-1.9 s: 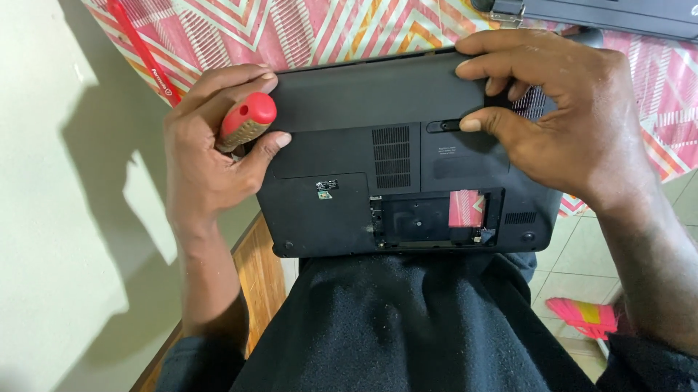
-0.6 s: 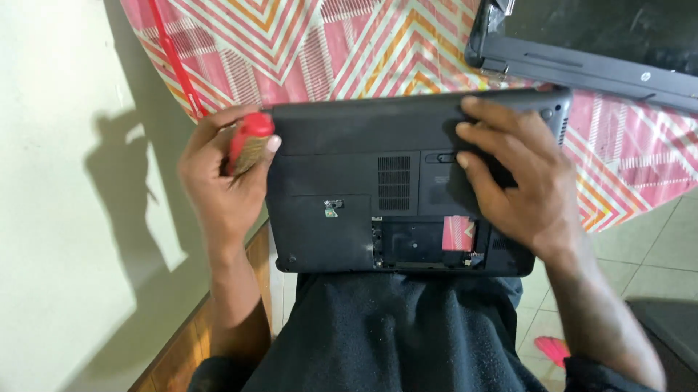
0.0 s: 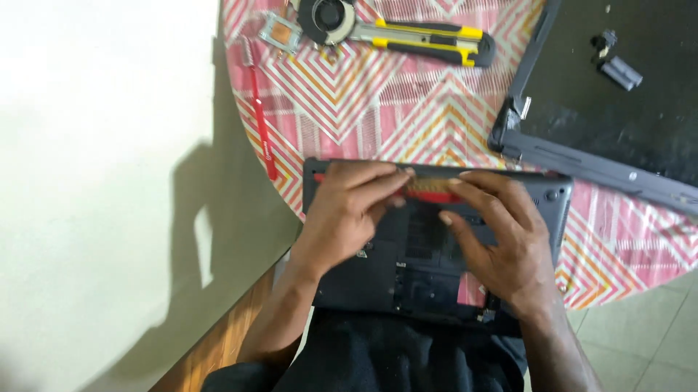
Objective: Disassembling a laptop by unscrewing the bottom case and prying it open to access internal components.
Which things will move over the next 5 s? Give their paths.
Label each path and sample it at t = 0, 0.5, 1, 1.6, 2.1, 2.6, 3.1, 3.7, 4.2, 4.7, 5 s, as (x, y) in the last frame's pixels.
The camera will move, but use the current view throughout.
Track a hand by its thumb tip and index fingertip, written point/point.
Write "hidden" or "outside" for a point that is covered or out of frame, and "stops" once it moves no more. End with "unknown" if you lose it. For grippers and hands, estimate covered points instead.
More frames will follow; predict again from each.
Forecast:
black laptop bottom case: (431, 242) (428, 248) (434, 260) (449, 258) (426, 240) stops
red screwdriver with brown grip: (406, 187) (372, 131) stops
black hard drive caddy with metal frame: hidden hidden outside outside (488, 277) (461, 313) (461, 303) (457, 305) (450, 315) (445, 302) (442, 302)
left hand: (399, 194)/(409, 174) (405, 111)/(402, 69) outside outside (472, 306)/(463, 231) (416, 326)/(428, 268) (416, 320)/(419, 256) (425, 334)/(416, 271) (409, 347)/(401, 271) (385, 310)/(387, 272) (390, 315)/(391, 269)
right hand: (445, 218)/(450, 191) (501, 235)/(502, 226) (495, 274)/(490, 268) (588, 281)/(600, 275) (509, 289)/(514, 256) (497, 315)/(507, 285) (497, 321)/(505, 299) (465, 338)/(472, 297) (456, 342)/(458, 300) (448, 327)/(450, 291) (445, 327)/(451, 299)

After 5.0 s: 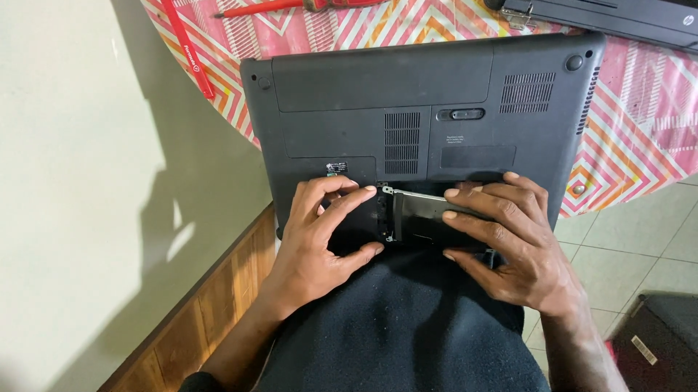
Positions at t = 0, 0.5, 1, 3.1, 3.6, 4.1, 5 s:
black vented cover panel: hidden hidden hidden hidden hidden (412, 53) (197, 228)
red toothbrush: (181, 35) (181, 35) (181, 35) (181, 35) (181, 35) (181, 35) outside
left hand: (379, 244)/(372, 191) (384, 242)/(379, 187) (390, 234)/(393, 187) (314, 171)/(306, 143) (308, 173)/(304, 146) (370, 123)/(309, 2) (87, 226)/(157, 141)
right hand: (444, 250)/(448, 217) (441, 243)/(440, 209) (450, 233)/(452, 205) unknown

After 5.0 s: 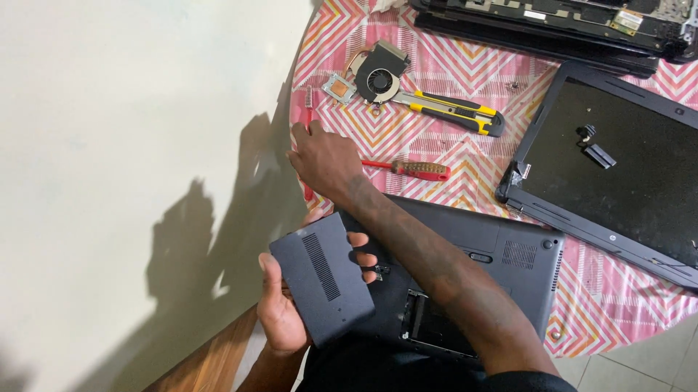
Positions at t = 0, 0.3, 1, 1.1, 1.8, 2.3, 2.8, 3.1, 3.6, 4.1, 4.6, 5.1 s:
black vented cover panel: (322, 278) (330, 283) (395, 262) (405, 265) (399, 279) (405, 262) (405, 261) (391, 258) (354, 238) (367, 260) (343, 218) (413, 227)
red toothbrush: (308, 136) (313, 123) (429, 255) (401, 293) (450, 263) (500, 266) (462, 274) (439, 299) (447, 301) (410, 308) (457, 161) (422, 146)
left hand: (263, 256)/(317, 219) (272, 264)/(336, 219) (353, 249)/(405, 209) (356, 249)/(408, 211) (360, 254)/(418, 227) (395, 227)/(406, 208) (395, 222)/(408, 213) (378, 218)/(389, 203) (362, 203)/(398, 206) (403, 254)/(403, 227) (307, 199)/(308, 183) (371, 237)/(353, 229)
right hand: (291, 149)/(300, 130) (318, 132)/(318, 112) (426, 295)/(417, 257) (424, 302)/(417, 263) (446, 295)/(435, 261) (506, 280)/(510, 247) (475, 297)/(454, 263) (465, 304)/(435, 285) (456, 321)/(439, 285) (423, 313)/(409, 290) (465, 171)/(459, 157) (484, 210)/(472, 182)

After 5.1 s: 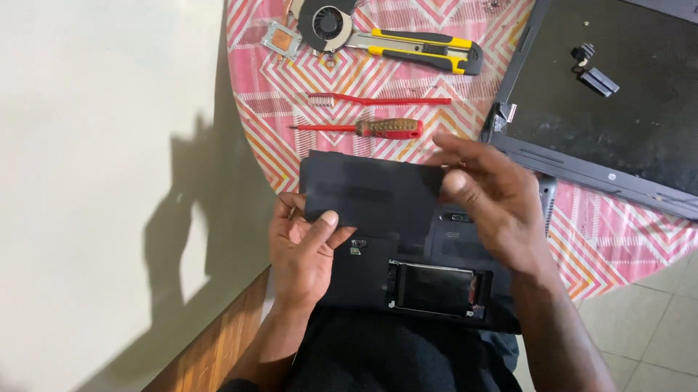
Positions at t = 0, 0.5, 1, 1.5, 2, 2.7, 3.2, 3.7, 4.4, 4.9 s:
black vented cover panel: (373, 203) (437, 275) (445, 295) (440, 292) (436, 285) (433, 283) (425, 280) (422, 280) (433, 297) (437, 301)
left hand: (331, 219)/(310, 212) (404, 285)/(413, 233) (402, 308)/(423, 268) (403, 308)/(421, 264) (408, 302)/(414, 266) (402, 292)/(410, 268) (403, 283)/(402, 263) (393, 264)/(403, 264) (400, 292)/(399, 282) (403, 316)/(404, 290)
right hand: (449, 175)/(435, 141) (481, 260)/(474, 247) (483, 287)/(479, 277) (476, 295)/(482, 274) (473, 290)/(481, 275) (468, 292)/(463, 278) (431, 299)/(450, 264) (416, 292)/(443, 262) (458, 321)/(470, 305) (455, 331)/(470, 298)

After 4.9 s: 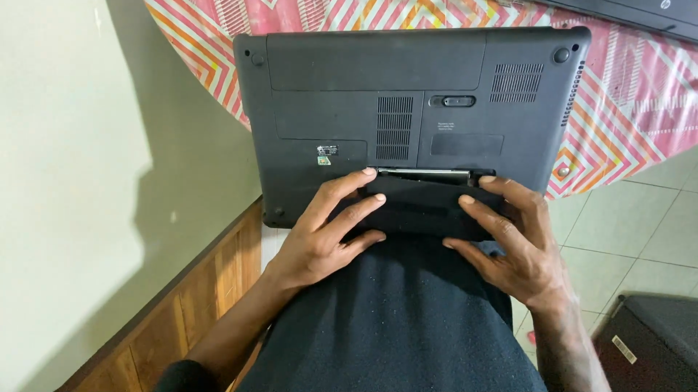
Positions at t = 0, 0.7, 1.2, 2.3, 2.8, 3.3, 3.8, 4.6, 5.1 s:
black vented cover panel: (425, 209) (425, 203) (426, 198) (426, 196) (425, 192) (425, 193) (425, 192) stops
left hand: (386, 231)/(382, 199) (389, 235)/(378, 197) (388, 222)/(378, 182) (377, 215)/(377, 173) (378, 213)/(377, 164) (376, 214)/(379, 170) (378, 213)/(379, 173) (385, 210)/(394, 190) (388, 199)/(394, 199)
right hand: (449, 243)/(466, 200) (444, 238)/(461, 197) (445, 234)/(461, 195) (447, 223)/(463, 194) (451, 223)/(465, 182) (449, 220)/(468, 177) (444, 216)/(462, 179) (415, 222)/(411, 176) (414, 215)/(400, 190)

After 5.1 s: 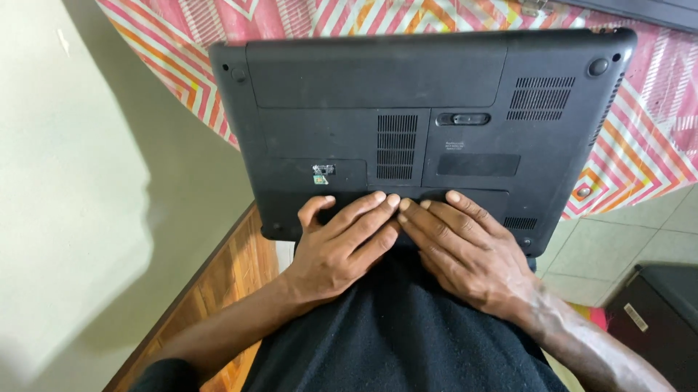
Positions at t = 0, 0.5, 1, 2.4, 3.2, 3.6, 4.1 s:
black laptop bottom case: (412, 145) (412, 145) (412, 145) (440, 220) (441, 143) (428, 180) (433, 169)
black vented cover panel: (423, 218) (434, 219) (435, 218) (500, 275) hidden hidden hidden
left hand: (389, 228)/(394, 227) (383, 223)/(410, 201) (392, 226)/(422, 211) (1, 299)/outside (179, 51)/outside (288, 97)/(242, 51) (307, 83)/(247, 35)
right hand: (415, 246)/(401, 222) (468, 254)/(489, 219) (481, 269)/(463, 246) outside outside (665, 106)/outside (645, 86)/outside

